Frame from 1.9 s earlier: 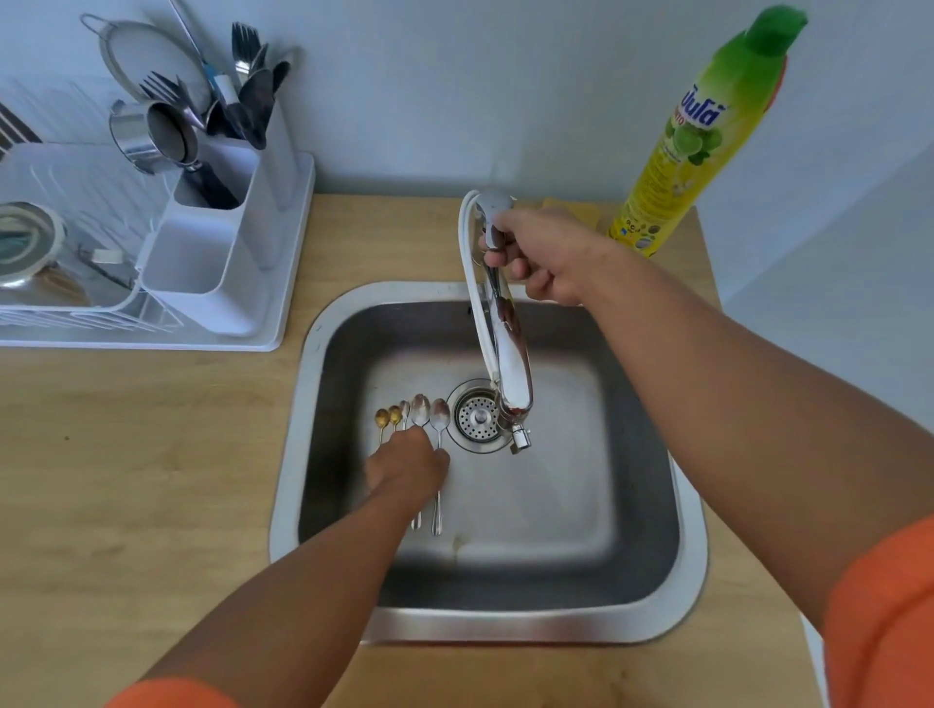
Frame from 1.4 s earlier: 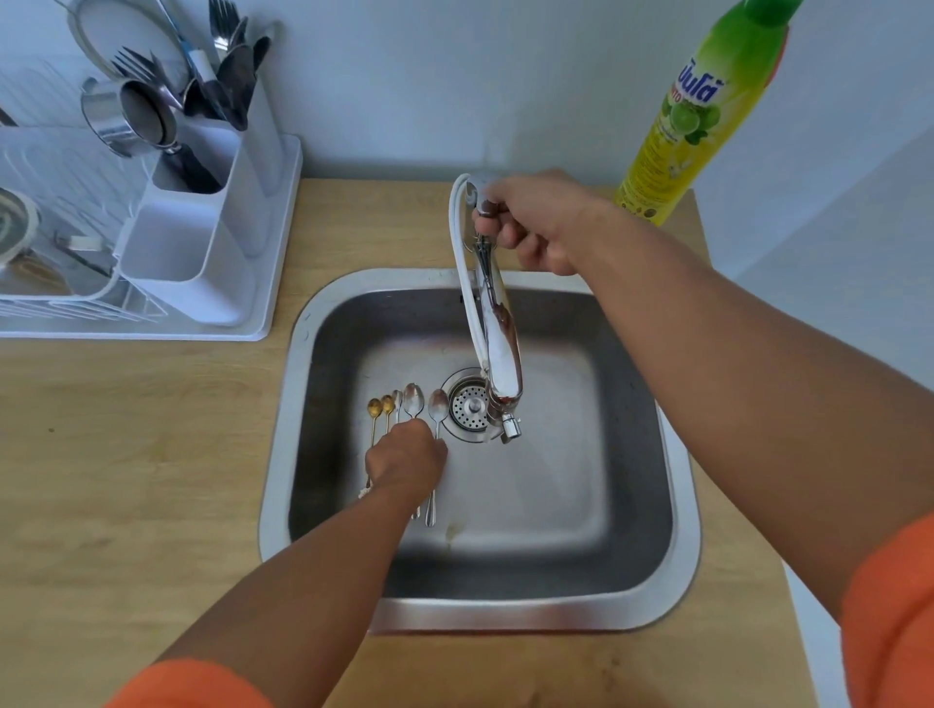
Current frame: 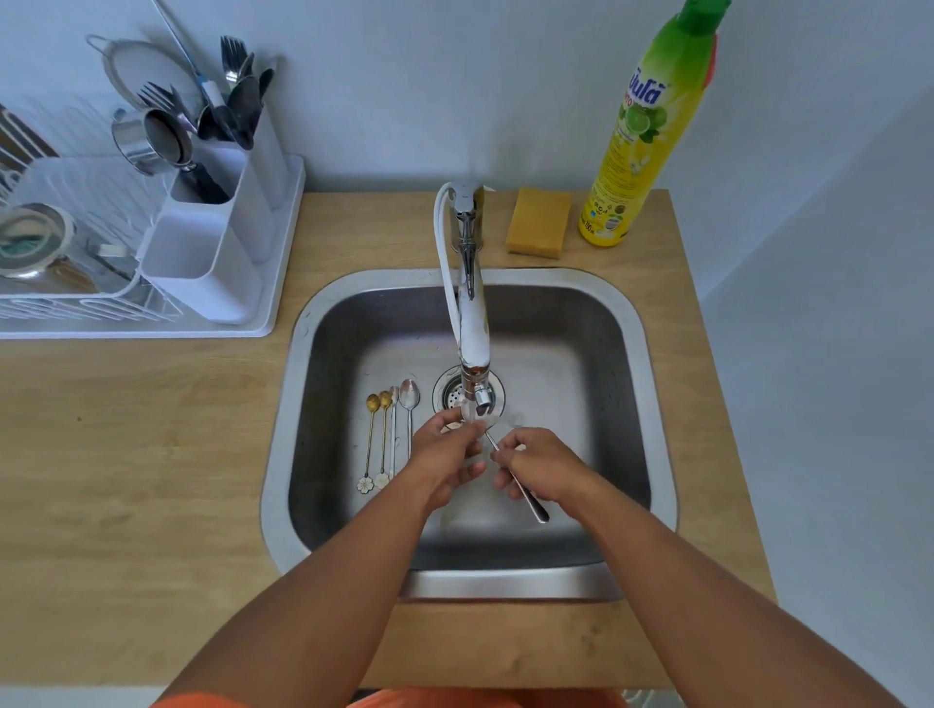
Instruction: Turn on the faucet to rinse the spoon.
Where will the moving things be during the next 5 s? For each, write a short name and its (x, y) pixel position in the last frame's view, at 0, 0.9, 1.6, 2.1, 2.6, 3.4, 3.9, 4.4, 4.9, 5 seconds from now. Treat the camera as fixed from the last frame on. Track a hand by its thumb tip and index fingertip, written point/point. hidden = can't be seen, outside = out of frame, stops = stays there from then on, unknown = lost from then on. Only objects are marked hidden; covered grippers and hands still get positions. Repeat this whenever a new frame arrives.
silver teaspoon: (506, 467) (505, 454) (509, 456) (514, 453) (518, 455) (512, 450) (512, 451) (521, 449) (519, 462) (517, 457)
left hand: (486, 424)/(474, 413) (482, 418)/(478, 425) (478, 420)/(478, 433) (457, 418)/(485, 430) (470, 409)/(486, 427) (481, 411)/(483, 418) (484, 406)/(476, 425) (472, 425)/(487, 429) (493, 443)/(499, 431) (492, 438)/(494, 422)
right hand: (499, 452)/(498, 461) (495, 445)/(490, 453) (501, 445)/(495, 456) (506, 440)/(500, 452) (511, 437)/(499, 441) (502, 439)/(492, 451) (502, 437)/(493, 445) (511, 436)/(496, 448) (512, 446)/(502, 463) (509, 443)/(500, 457)

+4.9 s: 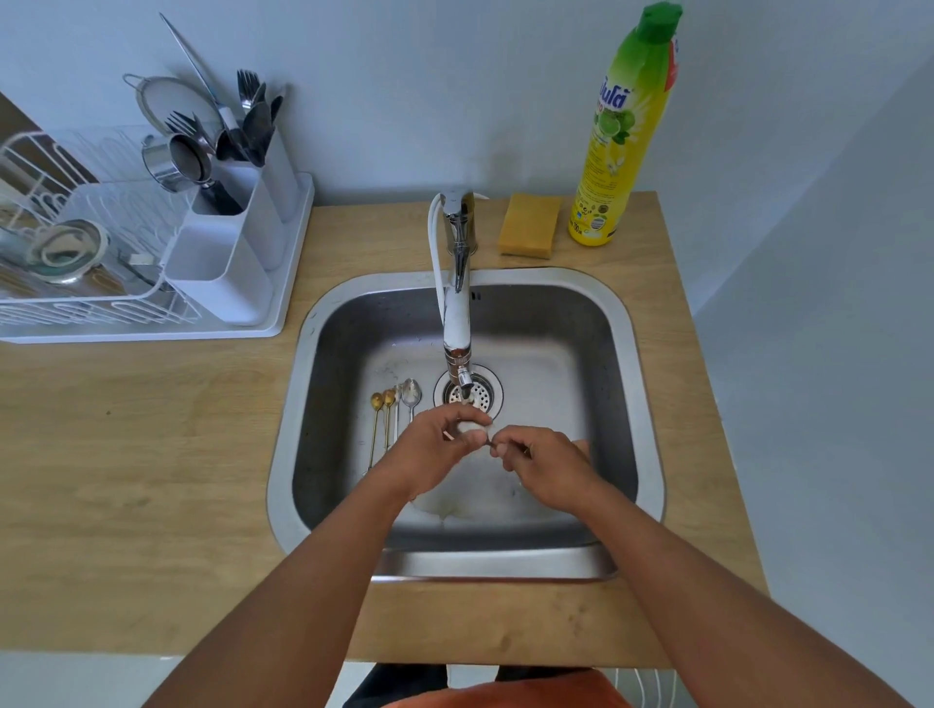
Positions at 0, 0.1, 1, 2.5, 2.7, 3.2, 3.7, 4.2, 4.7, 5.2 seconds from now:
silver teaspoon: (511, 450) (508, 444) (510, 442) (492, 460) (477, 457) (466, 443) (469, 433) (458, 436) (481, 408) (474, 411)
left hand: (485, 432)/(491, 420) (484, 427)/(486, 411) (448, 399)/(457, 407) (446, 412)/(449, 408) (450, 422)/(456, 416) (459, 455)/(471, 463) (446, 455)/(458, 471) (464, 428)/(467, 437) (467, 419)/(477, 438) (460, 436)/(481, 452)
right hand: (505, 436)/(495, 451) (502, 432)/(493, 446) (509, 427)/(497, 435) (485, 436)/(482, 447) (473, 417)/(471, 428) (471, 426)/(472, 428) (479, 411)/(477, 412) (472, 404)/(468, 409) (491, 379)/(490, 383) (474, 396)/(472, 404)

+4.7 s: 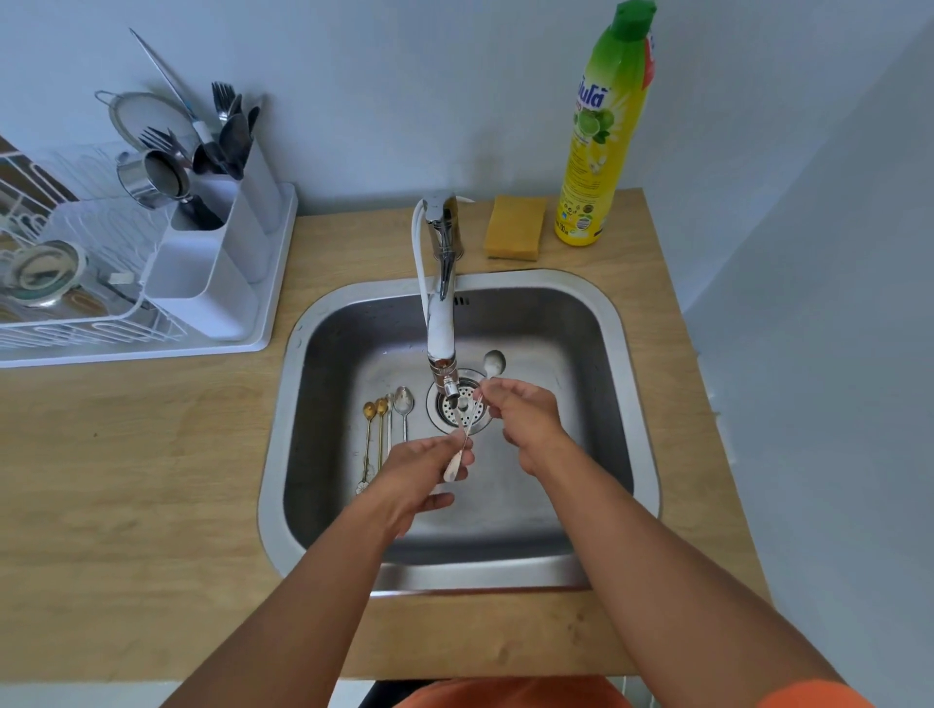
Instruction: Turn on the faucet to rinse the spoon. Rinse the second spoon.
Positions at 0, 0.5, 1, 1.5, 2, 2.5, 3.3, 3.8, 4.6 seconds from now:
silver teaspoon: (471, 416) (465, 419) (511, 430) (512, 441) stops
silver teaspoon: (404, 442) (404, 442) (404, 442) (404, 442) (409, 450) (445, 466) (494, 467) (503, 459) (500, 460)
left hand: (459, 427)/(469, 445) (452, 445)/(474, 460) (410, 452)/(417, 466) (407, 448)/(406, 462) (406, 453)/(403, 467) (443, 467)/(448, 484) (466, 409)/(459, 418) (467, 422)/(464, 418) (458, 405)/(457, 418)
right hand: (481, 385)/(480, 389) (465, 404)/(463, 411) (510, 423)/(506, 433) (511, 428)/(515, 435) (504, 426)/(518, 438) (461, 439)/(465, 453) (475, 444)/(481, 457) stops

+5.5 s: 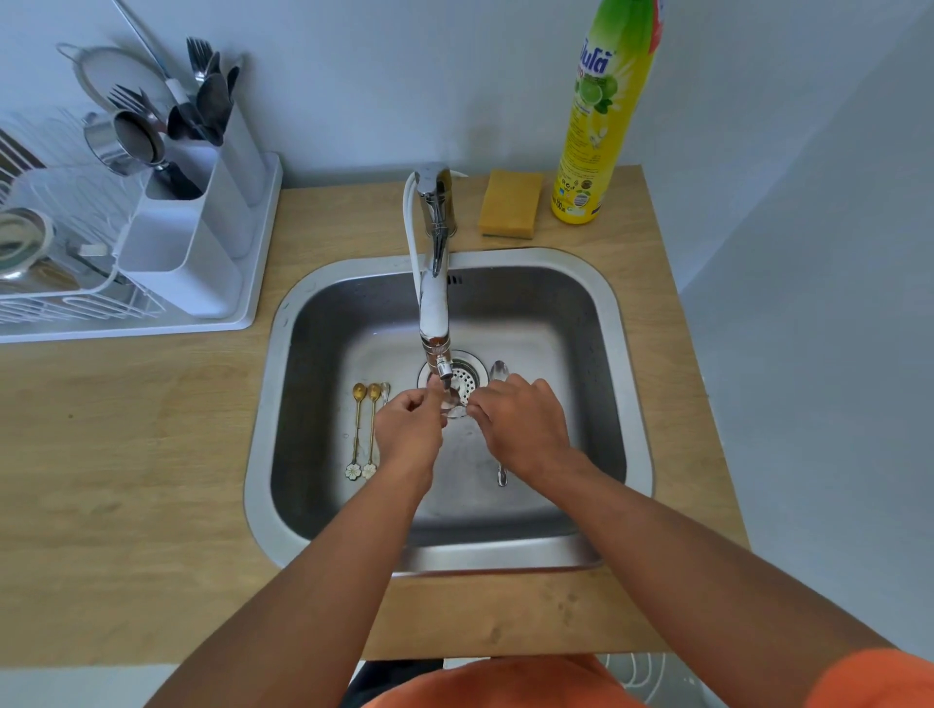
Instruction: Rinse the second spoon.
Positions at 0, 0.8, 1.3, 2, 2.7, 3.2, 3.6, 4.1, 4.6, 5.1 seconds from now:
silver teaspoon: (492, 429) (486, 437) (488, 435) (489, 443) (455, 431) (444, 421) (462, 409) (444, 424) (457, 401) (503, 408)
left hand: (438, 374)/(445, 396) (456, 385)/(453, 405) (466, 395)/(456, 414) (444, 389)/(444, 397) (455, 423)/(459, 426) (444, 406)/(457, 423) (443, 431)/(461, 446) (451, 413)/(454, 423) (449, 424)/(466, 428) (455, 451)/(466, 461)
right hand: (474, 401)/(479, 407) (470, 422)/(479, 438) (473, 418)/(475, 423) (474, 419)/(473, 431) (453, 403)/(451, 415) (452, 412)/(445, 407) (471, 395)/(466, 389) (453, 398)/(445, 396) (466, 368)/(461, 366) (506, 399)/(500, 399)

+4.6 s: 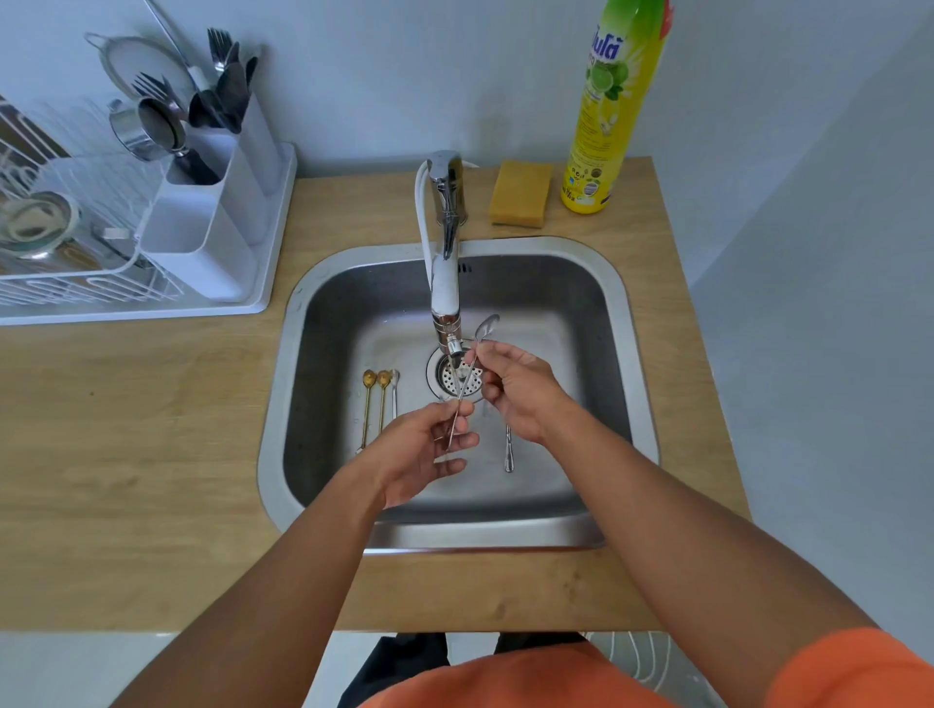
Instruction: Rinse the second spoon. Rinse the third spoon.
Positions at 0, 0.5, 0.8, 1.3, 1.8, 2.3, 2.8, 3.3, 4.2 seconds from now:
silver teaspoon: (466, 384) (510, 394) (530, 406) stops
slim long-handled silver spoon: (394, 431) (394, 431) (394, 431) (394, 431) (402, 437) (468, 435) (485, 437) (507, 436) (502, 429)
gold spoon with flower-shaped end: (382, 418) (382, 418) (382, 418) (382, 418) (395, 426) stops
left hand: (458, 407)/(475, 411) (463, 434)/(474, 445) (395, 415)/(400, 414) (399, 416)/(399, 423) (409, 422)/(397, 436) (465, 414)/(463, 430) (478, 412)/(477, 425) (459, 369)/(463, 385) (465, 375)/(458, 384)
right hand: (475, 353)/(470, 351) (514, 386)/(507, 385) (535, 396)/(524, 401) (541, 400)/(537, 403) (528, 387)/(535, 394) (462, 398)/(461, 405) (466, 394)/(468, 402) (477, 406)/(478, 416) (473, 404)/(482, 419)

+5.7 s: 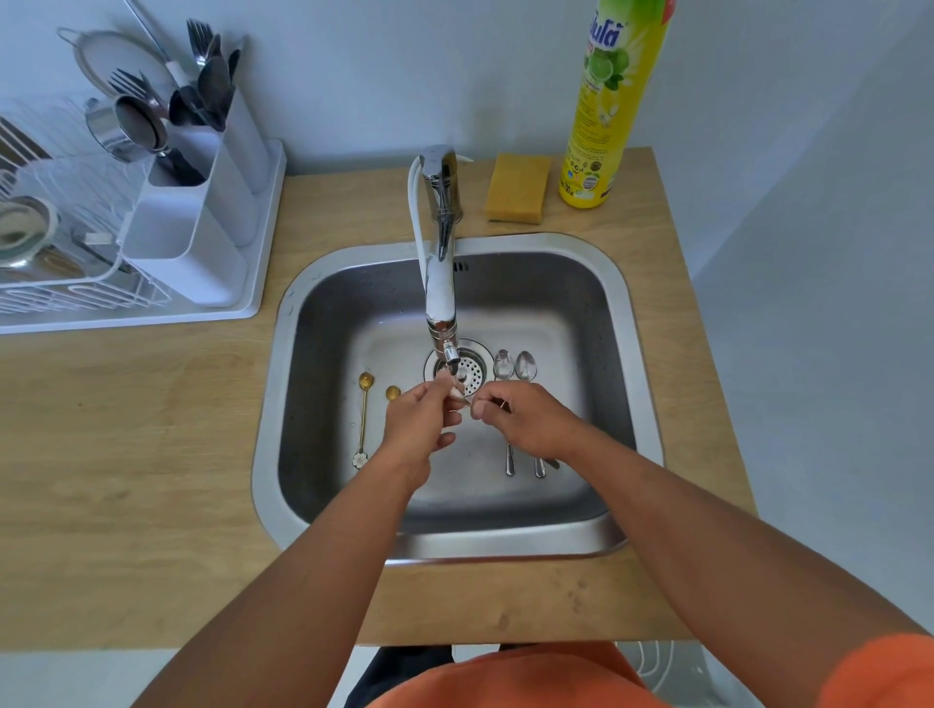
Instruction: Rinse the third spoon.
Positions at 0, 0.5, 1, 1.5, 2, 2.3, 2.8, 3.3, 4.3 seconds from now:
slim long-handled silver spoon: (501, 425) (493, 436) (481, 433) (479, 439) (460, 387) (460, 382) (449, 405) (479, 377) (550, 421)
left hand: (447, 373)/(463, 386) (439, 373)/(447, 378) (433, 373)/(432, 373) (454, 389)/(460, 392) (460, 389)/(471, 400) (442, 407)/(463, 422) (458, 386)/(470, 404) (477, 404)/(497, 415) (401, 432)/(404, 454)
right hand: (478, 406)/(477, 421) (472, 411)/(472, 429) (460, 414)/(468, 427) (468, 397)/(468, 410) (465, 375)/(467, 373) (467, 365)/(468, 357) (455, 375)/(455, 377) (480, 345)/(478, 348) (558, 391)/(543, 393)

